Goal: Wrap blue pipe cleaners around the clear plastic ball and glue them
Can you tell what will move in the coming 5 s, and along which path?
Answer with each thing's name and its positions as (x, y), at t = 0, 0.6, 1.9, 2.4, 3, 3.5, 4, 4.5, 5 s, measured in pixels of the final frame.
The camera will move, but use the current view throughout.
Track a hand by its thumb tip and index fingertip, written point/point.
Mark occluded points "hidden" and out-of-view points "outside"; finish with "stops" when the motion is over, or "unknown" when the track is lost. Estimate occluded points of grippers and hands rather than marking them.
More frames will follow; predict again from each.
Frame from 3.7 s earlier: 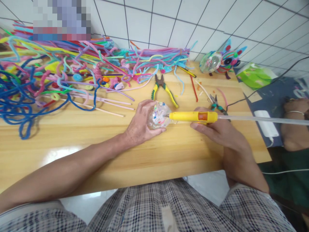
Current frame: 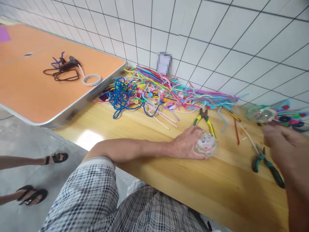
clear plastic ball: (206, 145) (165, 137) (139, 99) (196, 147) (198, 149) stops
blue pipe cleaner: hidden hidden (232, 122) (239, 155) (234, 141) (230, 131) (221, 137) (243, 137) (239, 137)
left hand: (208, 161)/(208, 134) (167, 155)/(168, 123) (142, 103)/(134, 89) (194, 161)/(197, 136) (251, 133)/(220, 132) (215, 124)/(196, 123) (207, 131)/(197, 134) (229, 133)/(217, 136) (238, 138)/(219, 137)

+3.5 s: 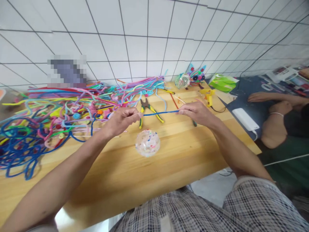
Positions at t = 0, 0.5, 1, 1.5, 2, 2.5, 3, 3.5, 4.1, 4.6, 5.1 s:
blue pipe cleaner: (161, 113) (161, 120) (170, 113) (165, 116) (169, 127) (167, 133) (164, 135) stops
left hand: (144, 115)/(132, 122) (142, 126)/(137, 133) (157, 117)/(151, 125) (162, 119)/(152, 125) (153, 158)/(152, 132) (153, 153)/(147, 132) (154, 154)/(149, 132) (154, 155)/(149, 132) (155, 158)/(151, 132) (152, 145)/(151, 134) (148, 145)/(148, 135)
right hand: (177, 111)/(178, 116) (180, 115)/(181, 119) (173, 114)/(171, 100) (161, 116)/(162, 118) (161, 130)/(164, 130) (159, 136)/(162, 138) (156, 139)/(157, 141) (156, 140)/(157, 141) (158, 140)/(157, 141) (157, 141)/(157, 143) (155, 141)/(156, 141)

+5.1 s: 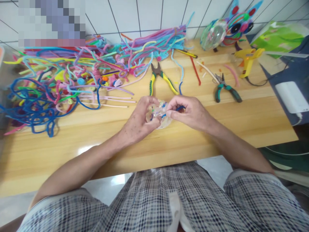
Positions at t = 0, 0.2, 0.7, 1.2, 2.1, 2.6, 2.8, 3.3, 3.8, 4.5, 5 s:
blue pipe cleaner: (180, 107) (180, 107) (176, 103) (177, 96) (177, 97) (171, 94) (168, 92) (165, 92) (163, 95) (169, 102) (169, 102)
left hand: (158, 117)/(159, 107) (159, 118)/(159, 107) (158, 118)/(158, 107) (158, 116)/(157, 105) (157, 115)/(155, 105) (157, 118)/(156, 103) (159, 119)/(154, 104) (158, 119)/(156, 101) (159, 123)/(156, 103) (160, 125)/(162, 107) (160, 125)/(162, 107)
right hand: (167, 113)/(168, 114) (167, 113)/(169, 114) (167, 111)/(167, 111) (166, 118)/(161, 117) (164, 122)/(158, 116) (163, 123)/(157, 111) (163, 122)/(158, 107) (163, 122)/(159, 103) (163, 122)/(160, 103) (161, 116)/(163, 112) (160, 114)/(163, 111)

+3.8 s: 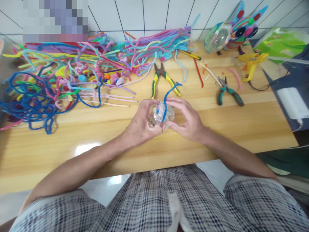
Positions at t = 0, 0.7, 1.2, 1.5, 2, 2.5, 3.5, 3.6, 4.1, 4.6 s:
blue pipe cleaner: (167, 96) (173, 102) (173, 103) (174, 103) (175, 103) (176, 103) (177, 102) (178, 102) (175, 104) (177, 102)
left hand: (160, 124)/(159, 103) (162, 126)/(165, 107) (162, 126)/(165, 108) (165, 126)/(166, 108) (166, 126)/(169, 107) (166, 128)/(168, 108) (167, 124)/(164, 108) (166, 122)/(164, 108) (164, 121)/(162, 108) (162, 127)/(163, 105)
right hand: (165, 123)/(164, 103) (164, 117)/(166, 112) (163, 114)/(166, 112) (164, 115)/(165, 111) (164, 115)/(167, 112) (165, 113)/(166, 108) (162, 113)/(165, 110) (162, 114)/(165, 111) (161, 114)/(164, 109) (164, 110)/(168, 108)

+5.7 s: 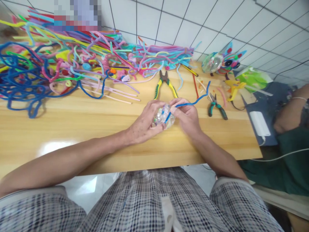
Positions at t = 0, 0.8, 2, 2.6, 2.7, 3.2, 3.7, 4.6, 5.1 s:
blue pipe cleaner: (184, 105) (184, 106) (193, 103) (192, 104) (192, 105) (192, 105) (189, 105) (189, 102) (189, 101)
left hand: (163, 126)/(168, 106) (163, 127)/(170, 107) (166, 131)/(167, 107) (168, 131)/(168, 108) (168, 129)/(167, 108) (168, 126)/(167, 108) (167, 124)/(166, 109) (168, 130)/(169, 110) (168, 127)/(167, 109)
right hand: (168, 109)/(172, 109) (170, 111)/(173, 110) (176, 111)/(175, 110) (174, 110)/(172, 110) (175, 111)/(173, 111) (173, 110)/(172, 111) (173, 111)/(173, 112) stops

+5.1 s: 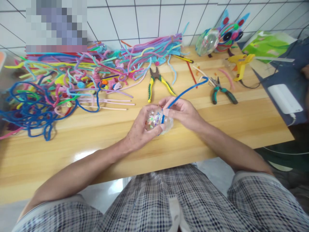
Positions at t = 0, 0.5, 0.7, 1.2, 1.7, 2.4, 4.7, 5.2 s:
clear plastic ball: (159, 121) (160, 120) (160, 122) (161, 122) (161, 120) (160, 120) (166, 116) (162, 108)
blue pipe cleaner: (179, 96) (179, 96) (177, 98) (177, 100) (175, 101) (173, 103) (174, 101) (173, 100)
left hand: (164, 127)/(159, 109) (165, 131)/(163, 108) (165, 133)/(165, 109) (164, 127)/(160, 109) (163, 130)/(163, 109) (163, 129)/(164, 108) (170, 123)/(172, 103) (168, 123)/(165, 93)
right hand: (161, 113)/(163, 109) (163, 113)/(164, 111) (162, 114)/(165, 112) (162, 115)/(165, 113) (163, 112)/(164, 111) (161, 112)/(164, 110) (164, 101)/(163, 98) (165, 104)/(164, 95)

